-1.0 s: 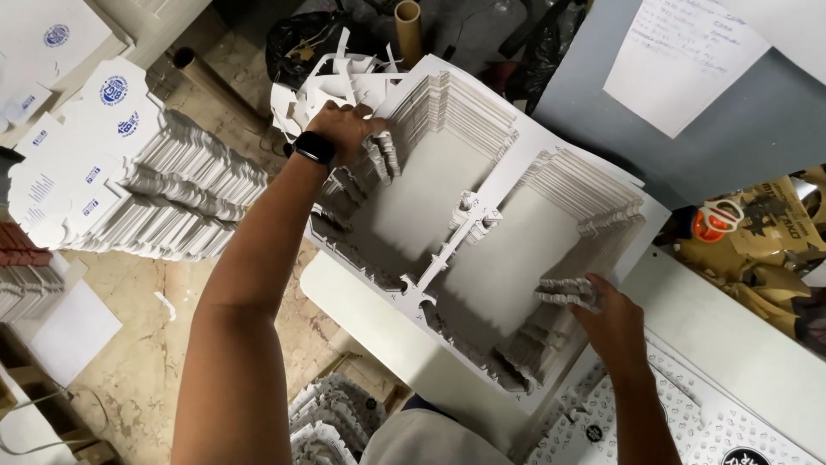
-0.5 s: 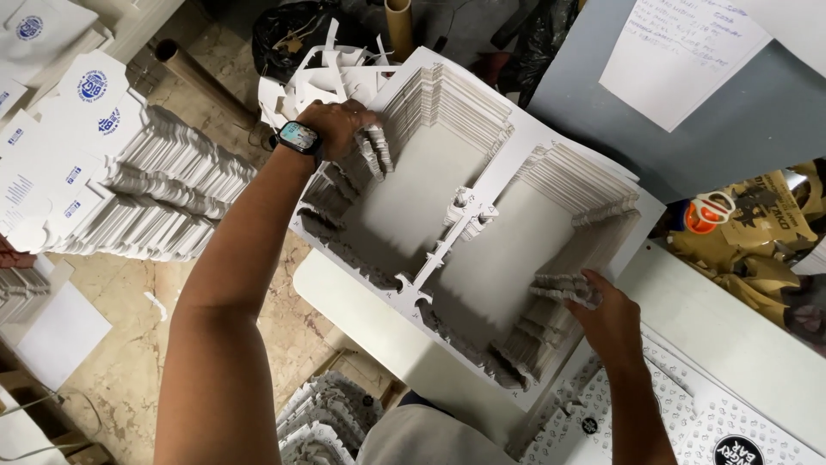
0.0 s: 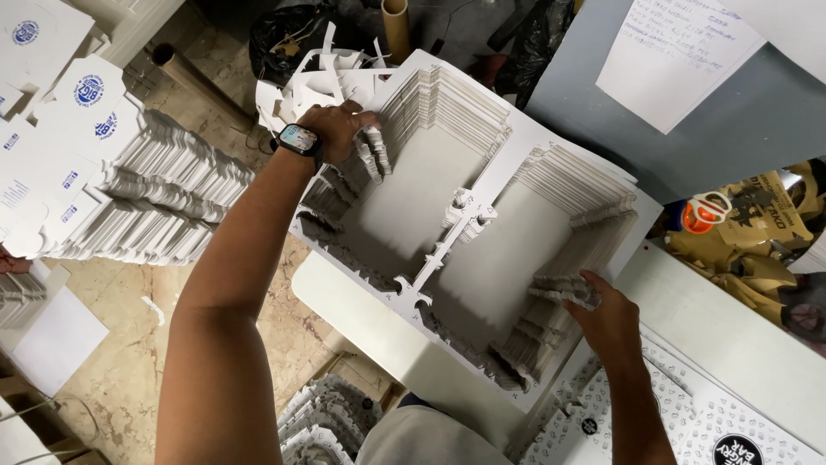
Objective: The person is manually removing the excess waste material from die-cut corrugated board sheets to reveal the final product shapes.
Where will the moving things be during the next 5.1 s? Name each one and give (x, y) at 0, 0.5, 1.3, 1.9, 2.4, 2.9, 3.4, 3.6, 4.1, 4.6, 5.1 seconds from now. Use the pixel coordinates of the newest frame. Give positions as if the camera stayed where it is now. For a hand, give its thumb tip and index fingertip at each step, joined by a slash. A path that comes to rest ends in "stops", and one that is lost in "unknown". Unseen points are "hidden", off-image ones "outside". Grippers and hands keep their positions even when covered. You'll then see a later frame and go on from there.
bunch of die-cut printed box blanks: (609, 420) (609, 420) (619, 453) outside outside outside outside stops
stack of rectangular printed sheets with two large logos: (714, 426) (714, 426) (714, 426) (714, 426) (714, 426) (714, 426) (714, 426) (714, 426) outside outside outside
left hand: (345, 142)/(371, 126) (359, 149)/(375, 125) outside/(543, 446) outside/(532, 445) outside outside outside outside outside/(534, 440) outside/(503, 442) outside
right hand: (565, 299)/(585, 273) (565, 301)/(584, 273) outside outside outside outside outside outside outside outside outside

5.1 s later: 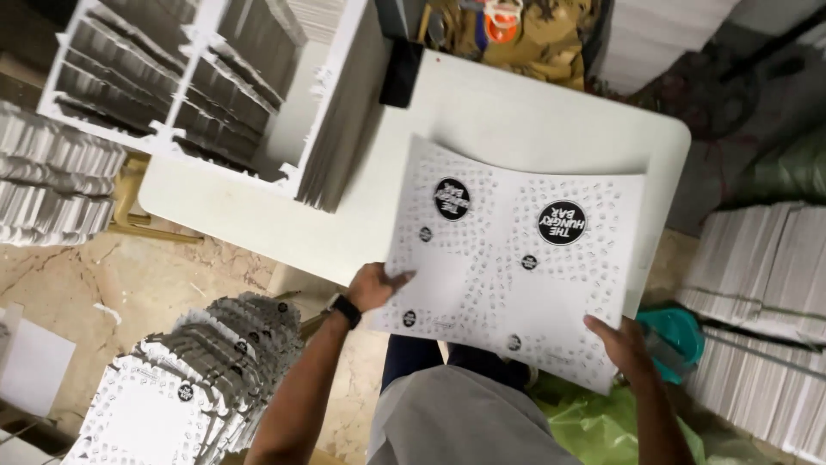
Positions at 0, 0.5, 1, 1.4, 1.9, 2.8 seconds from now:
stack of rectangular printed sheets with two large logos: (501, 265) (509, 264) (485, 252) (451, 231) (433, 226) (421, 216)
left hand: (414, 273)/(396, 283) (403, 267)/(388, 247) (396, 249)/(366, 247) (379, 294)/(356, 302) (456, 314)/(450, 322) (452, 321)/(448, 332)
right hand: (574, 305)/(588, 313) (590, 315)/(625, 295) (565, 300)/(583, 299) (518, 293)/(528, 303) (465, 320)/(482, 266) (466, 307)/(458, 249)

